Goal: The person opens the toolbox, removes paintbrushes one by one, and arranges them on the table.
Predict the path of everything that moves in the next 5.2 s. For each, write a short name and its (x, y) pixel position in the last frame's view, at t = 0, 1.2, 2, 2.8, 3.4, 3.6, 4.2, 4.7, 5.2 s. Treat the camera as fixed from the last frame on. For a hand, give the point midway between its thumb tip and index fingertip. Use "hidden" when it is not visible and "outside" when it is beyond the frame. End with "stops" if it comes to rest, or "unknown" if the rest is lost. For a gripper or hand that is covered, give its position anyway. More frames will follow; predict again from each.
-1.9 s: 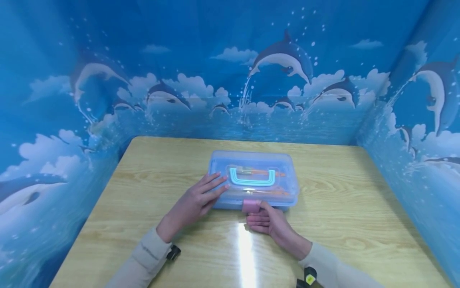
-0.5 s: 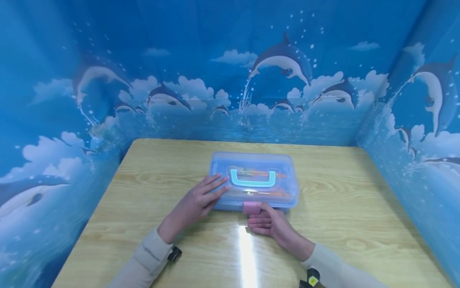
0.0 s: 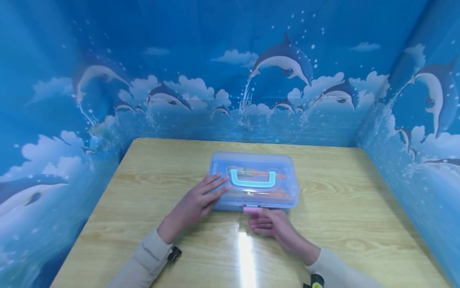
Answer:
right hand: (253, 213) (254, 225) (262, 222) (287, 196) (287, 197) (286, 196) (287, 196) (287, 196) (291, 191)

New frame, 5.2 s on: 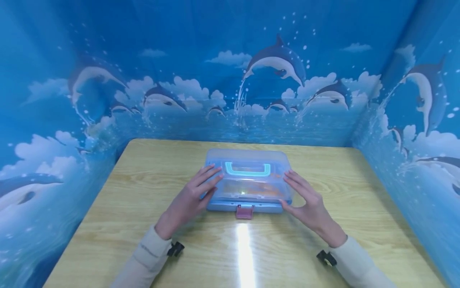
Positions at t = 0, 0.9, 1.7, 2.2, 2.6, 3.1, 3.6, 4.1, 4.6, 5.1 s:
left hand: (219, 184) (218, 183) (206, 210) (200, 215) (198, 217) (200, 216) stops
right hand: (283, 190) (288, 181) (290, 174) (290, 167) (289, 163) (289, 159) (289, 152) (289, 147) (291, 143) (292, 139)

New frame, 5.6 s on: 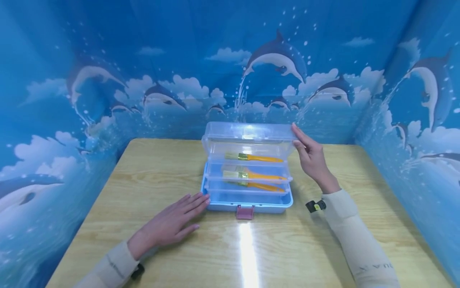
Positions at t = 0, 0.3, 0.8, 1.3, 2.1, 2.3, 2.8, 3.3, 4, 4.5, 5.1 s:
right hand: (294, 134) (294, 131) (292, 132) (290, 131) (286, 129) (284, 129) (281, 132) (278, 141) (277, 143) (287, 148) (265, 154)

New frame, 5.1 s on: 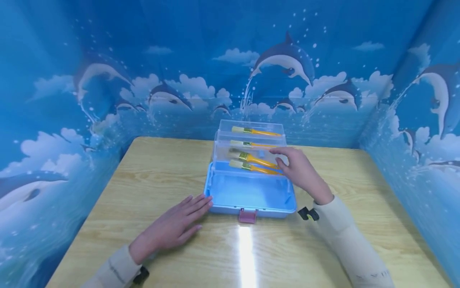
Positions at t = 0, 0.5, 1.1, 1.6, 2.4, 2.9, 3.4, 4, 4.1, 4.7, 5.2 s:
orange-handled paintbrush: (256, 169) (256, 169) (256, 169) (261, 170) (261, 170) (257, 167) (255, 168) (257, 170) (258, 170) (270, 173) (272, 174)
right hand: (271, 157) (252, 169) (253, 169) (255, 168) (253, 166) (250, 162) (249, 162) (251, 162) (251, 163) (258, 164) (263, 166)

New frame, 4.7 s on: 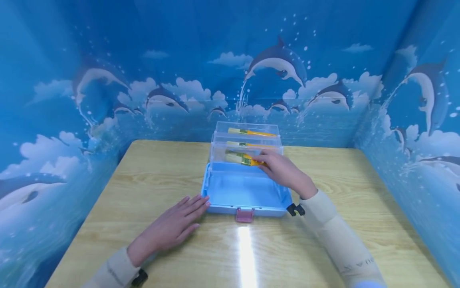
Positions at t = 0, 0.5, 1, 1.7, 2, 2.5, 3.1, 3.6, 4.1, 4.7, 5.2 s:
orange-handled paintbrush: (254, 162) (260, 164) (265, 164) (269, 166) (271, 167) (277, 168) (286, 170) (292, 170) (299, 169) (302, 170) (303, 173)
right hand: (253, 164) (258, 166) (264, 167) (269, 169) (272, 169) (279, 171) (289, 173) (295, 172) (301, 171) (305, 173) (306, 177)

